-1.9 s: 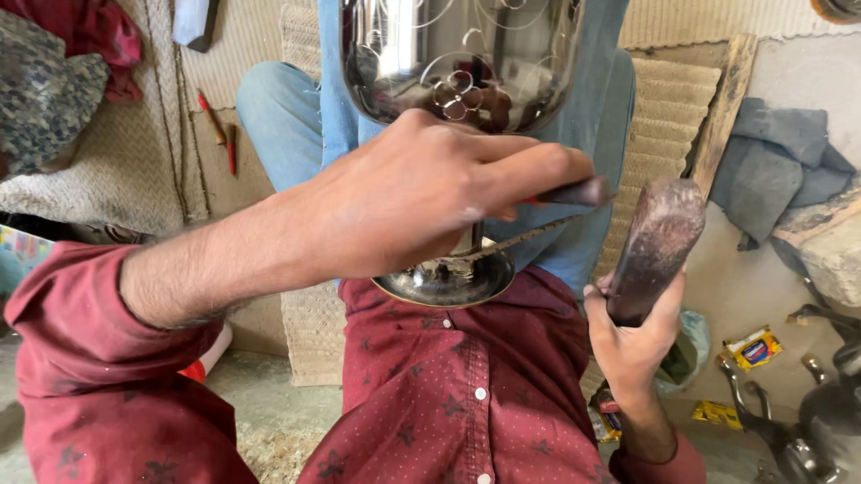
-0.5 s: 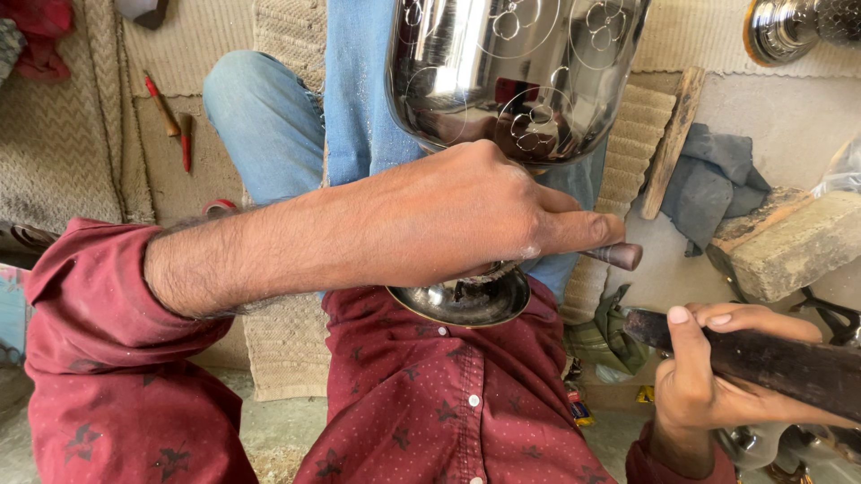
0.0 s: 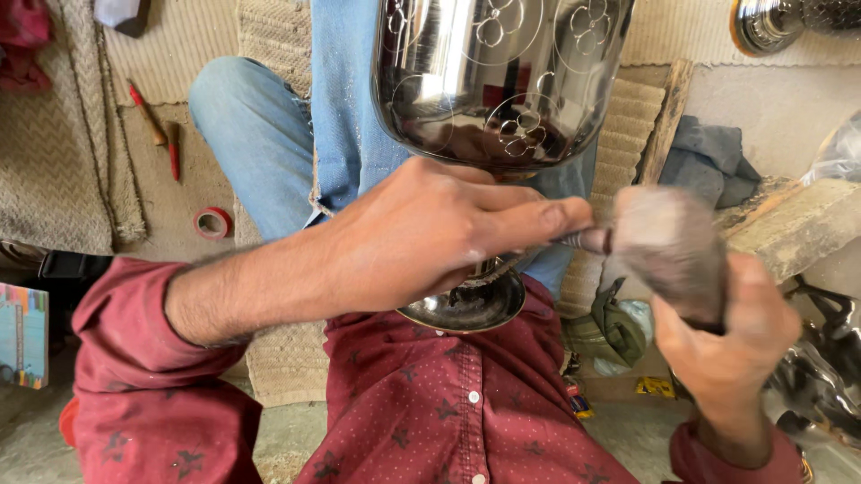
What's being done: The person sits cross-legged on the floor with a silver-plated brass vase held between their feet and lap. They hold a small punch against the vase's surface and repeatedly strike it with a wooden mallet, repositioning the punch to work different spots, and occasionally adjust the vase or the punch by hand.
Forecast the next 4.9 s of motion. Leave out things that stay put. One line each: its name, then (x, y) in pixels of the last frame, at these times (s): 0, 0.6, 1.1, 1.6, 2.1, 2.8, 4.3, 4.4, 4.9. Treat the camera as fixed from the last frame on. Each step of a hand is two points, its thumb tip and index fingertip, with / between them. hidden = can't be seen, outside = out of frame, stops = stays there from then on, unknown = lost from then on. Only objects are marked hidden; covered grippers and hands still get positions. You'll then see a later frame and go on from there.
small metal punch with red band: (562, 238) (466, 205) (418, 209) (498, 219) (556, 249) (560, 308) (394, 278) (424, 305) (565, 364)
dark wooden mallet stick: (677, 262) (638, 174) (800, 37) (648, 158) (786, 243) (695, 356) (628, 298) (641, 306) (661, 259)
left hand: (496, 248)/(597, 203) (459, 212)/(475, 150) (445, 217)/(400, 183) (466, 235)/(513, 185) (527, 263)/(594, 221) (485, 289)/(596, 291) (425, 273)/(383, 261) (446, 301)/(422, 299) (553, 400)/(595, 387)
right hand: (665, 275)/(748, 259) (728, 241)/(747, 198) (695, 183)/(627, 85) (721, 243)/(749, 164) (678, 293)/(719, 272) (642, 309)/(683, 314) (504, 359)/(564, 269) (516, 357)/(577, 266) (565, 322)/(577, 248)

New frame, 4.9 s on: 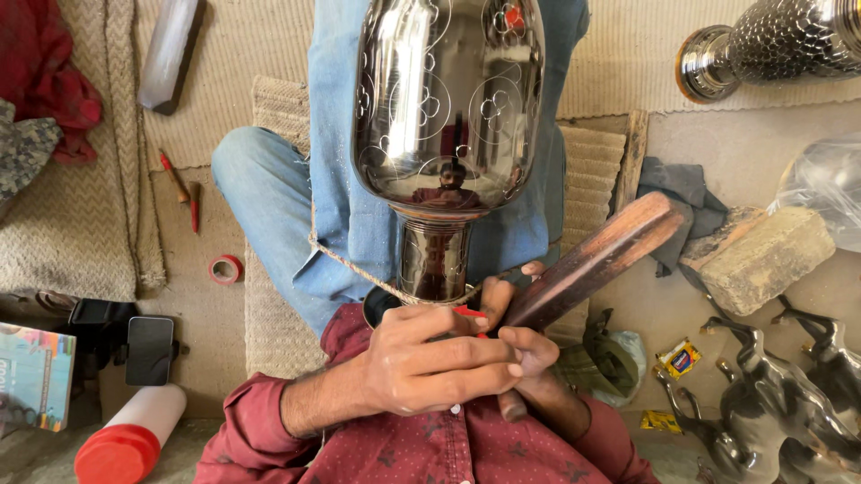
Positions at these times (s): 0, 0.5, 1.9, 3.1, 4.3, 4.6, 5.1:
small metal punch with red band: (484, 347) (375, 210) (441, 169) (493, 191) (413, 209) hidden hidden
dark wooden mallet stick: (585, 269) (712, 405) (671, 173) (710, 198) (618, 173) (523, 157) (543, 192)
shiny silver vase with flower engravings: (447, 151) (438, 176) stops
left hand: (478, 378)/(505, 363) (399, 222)/(370, 182) (451, 177)/(473, 100) (482, 216)/(544, 145) (419, 207)/(413, 178) (409, 215)/(344, 197) (412, 233)/(326, 189)
right hand: (511, 327)/(520, 263) (570, 330)/(678, 302) (733, 263)/(756, 219) (715, 282)/(761, 244) (621, 177)/(612, 136) (647, 200)/(640, 148) (649, 230)/(649, 169)

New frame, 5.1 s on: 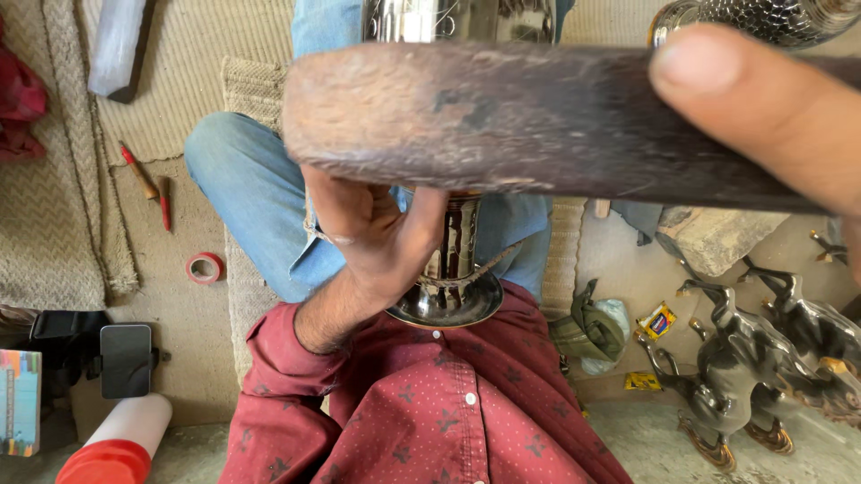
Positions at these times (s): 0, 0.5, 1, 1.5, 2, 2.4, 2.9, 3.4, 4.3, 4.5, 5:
small metal punch with red band: hidden hidden hidden (538, 203) (538, 252) (525, 270) (541, 233) (527, 284) (472, 223) (455, 221) (442, 228)
dark wooden mallet stick: (579, 124) (617, 73) (641, 127) (764, 176) (654, 260) (630, 291) (625, 284) (694, 362) (601, 172) (589, 164) (528, 197)
left hand: (437, 176)/(338, 120) (453, 161)/(410, 146) (478, 151)/(463, 133) (518, 212)/(562, 179) (516, 259)/(586, 242) (497, 277)/(577, 278) (518, 250)/(591, 233) (503, 294)/(578, 298) (470, 225)/(479, 189) (456, 226)/(447, 186) (435, 241)/(387, 226)
right hand: (703, 154)/(709, 80) (729, 161)/(745, 67) (730, 174)/(749, 69) (716, 253)/(756, 184) (616, 279)/(685, 276) (597, 283)/(645, 291) (577, 279)/(626, 277) (624, 314)/(751, 346) (668, 229)/(676, 155) (663, 214)/(646, 143) (645, 223)/(577, 187)

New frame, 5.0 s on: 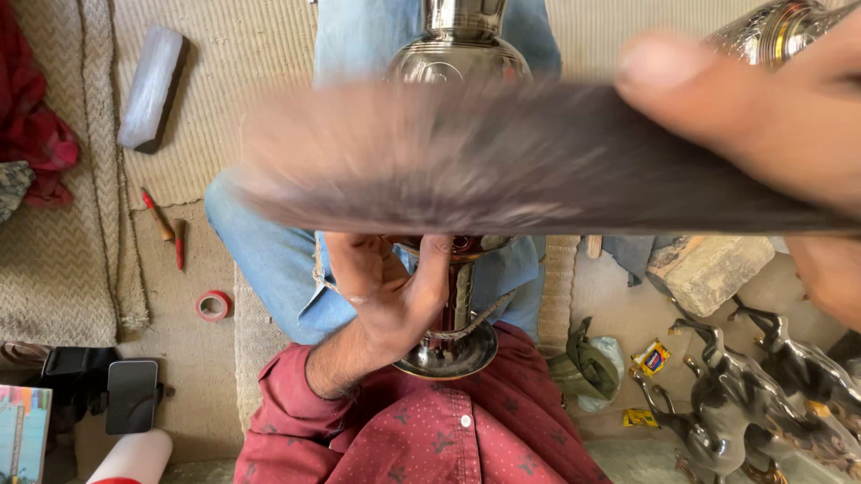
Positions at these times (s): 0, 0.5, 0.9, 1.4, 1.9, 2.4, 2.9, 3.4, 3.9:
small metal punch with red band: (451, 194) (434, 204) (441, 197) (511, 180) (550, 201) (557, 225) (445, 191) (501, 191) (564, 216)
dark wooden mallet stick: (565, 159) (585, 122) (599, 119) (699, 118) (802, 161) (667, 221) (659, 117) (713, 116) (752, 185)
left hand: (439, 223)/(375, 197) (458, 205)/(382, 191) (462, 194)/(399, 167) (500, 199)/(527, 129) (525, 238)/(607, 151) (518, 229)/(606, 179) (471, 204)/(416, 142) (510, 200)/(517, 131) (547, 238)/(624, 174)
right hand: (732, 190)/(642, 135) (774, 176)/(655, 130) (839, 142)/(703, 59) (771, 197)/(767, 101) (704, 267)/(806, 160) (669, 281)/(736, 226) (723, 215)/(721, 153) (806, 217)/(788, 129) (744, 258)/(759, 262)

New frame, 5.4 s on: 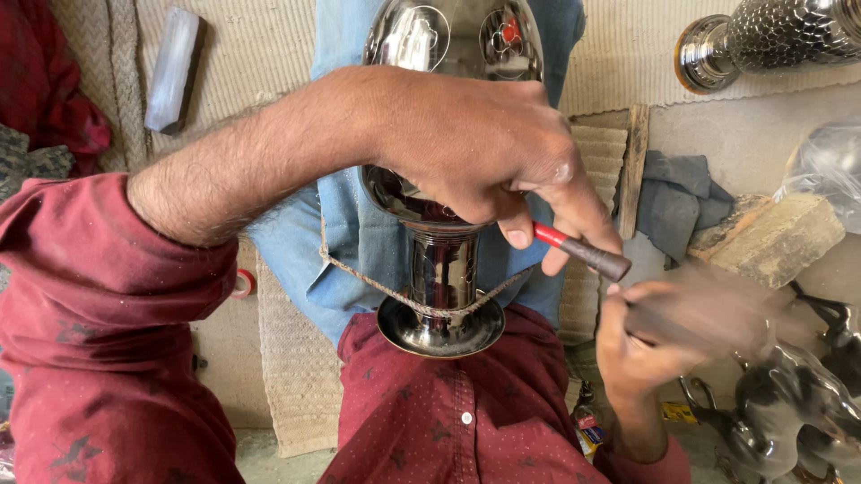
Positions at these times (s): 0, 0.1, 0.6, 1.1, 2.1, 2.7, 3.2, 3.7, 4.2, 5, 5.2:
small metal punch with red band: (560, 239) (562, 238) (562, 159) (537, 210) (561, 226) (551, 201) (467, 154) (421, 168) (394, 222) (367, 277) (407, 330)
dark wooden mallet stick: (700, 320) (727, 332) (740, 235) (789, 339) (795, 358) (750, 238) outside (623, 99) (533, 175) (571, 302) (576, 287)
shiny silver vase with flower engravings: (449, 161) (449, 161) (449, 161) (449, 161) (449, 161) (449, 161) (449, 161) (449, 161) (449, 161) (456, 143) (454, 149)
left hand: (522, 249)/(629, 259) (522, 249)/(633, 256) (525, 196)/(610, 122) (501, 220)/(591, 192) (515, 238)/(639, 225) (515, 208)/(622, 162) (467, 168)/(471, 83) (446, 177)/(396, 138) (441, 204)/(356, 160) (392, 268)/(335, 263) (432, 312)/(391, 338)
right hand: (620, 290)/(742, 321) (619, 289)/(709, 305) (629, 275)/(747, 245) (717, 299)/outside (684, 294)/outside (713, 277)/(817, 246) (769, 169)/(800, 41) (764, 165)/(678, 41) (763, 206)/(634, 83) (485, 362)/(510, 313) (507, 339)/(527, 281)

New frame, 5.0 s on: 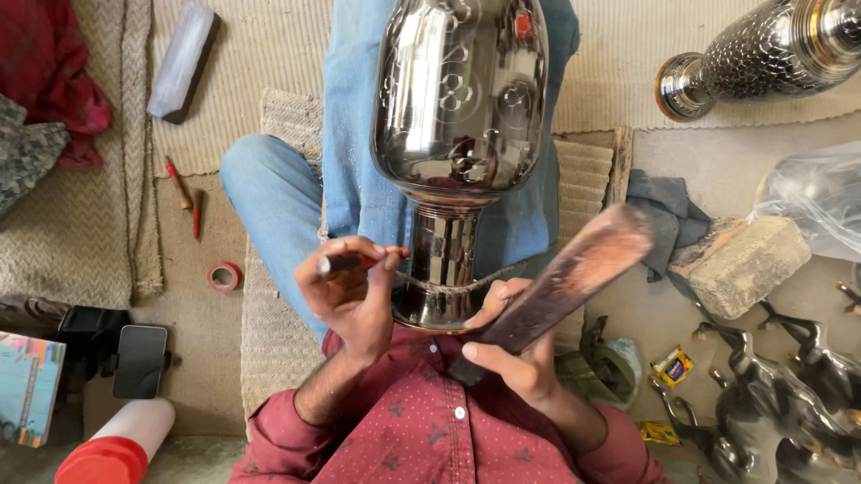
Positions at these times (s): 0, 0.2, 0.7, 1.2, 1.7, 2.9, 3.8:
small metal punch with red band: (367, 259) (405, 304) (401, 291) (383, 250) (477, 234) (433, 230) (468, 233)
dark wooden mallet stick: (554, 293) (559, 280) (573, 305) (626, 306) (600, 235) (647, 123) (607, 216)
left hand: (391, 255)/(340, 243) (427, 292)/(392, 305) (430, 285)/(395, 277) (411, 261)/(380, 228) (476, 250)/(499, 197) (451, 240)/(426, 202) (470, 246)/(480, 197)
right hand: (474, 350)/(498, 302) (495, 328)/(514, 274) (481, 352)/(513, 299) (516, 326)/(558, 285) (524, 300)/(556, 279) (693, 241)/(672, 139) (704, 279)/(671, 177)

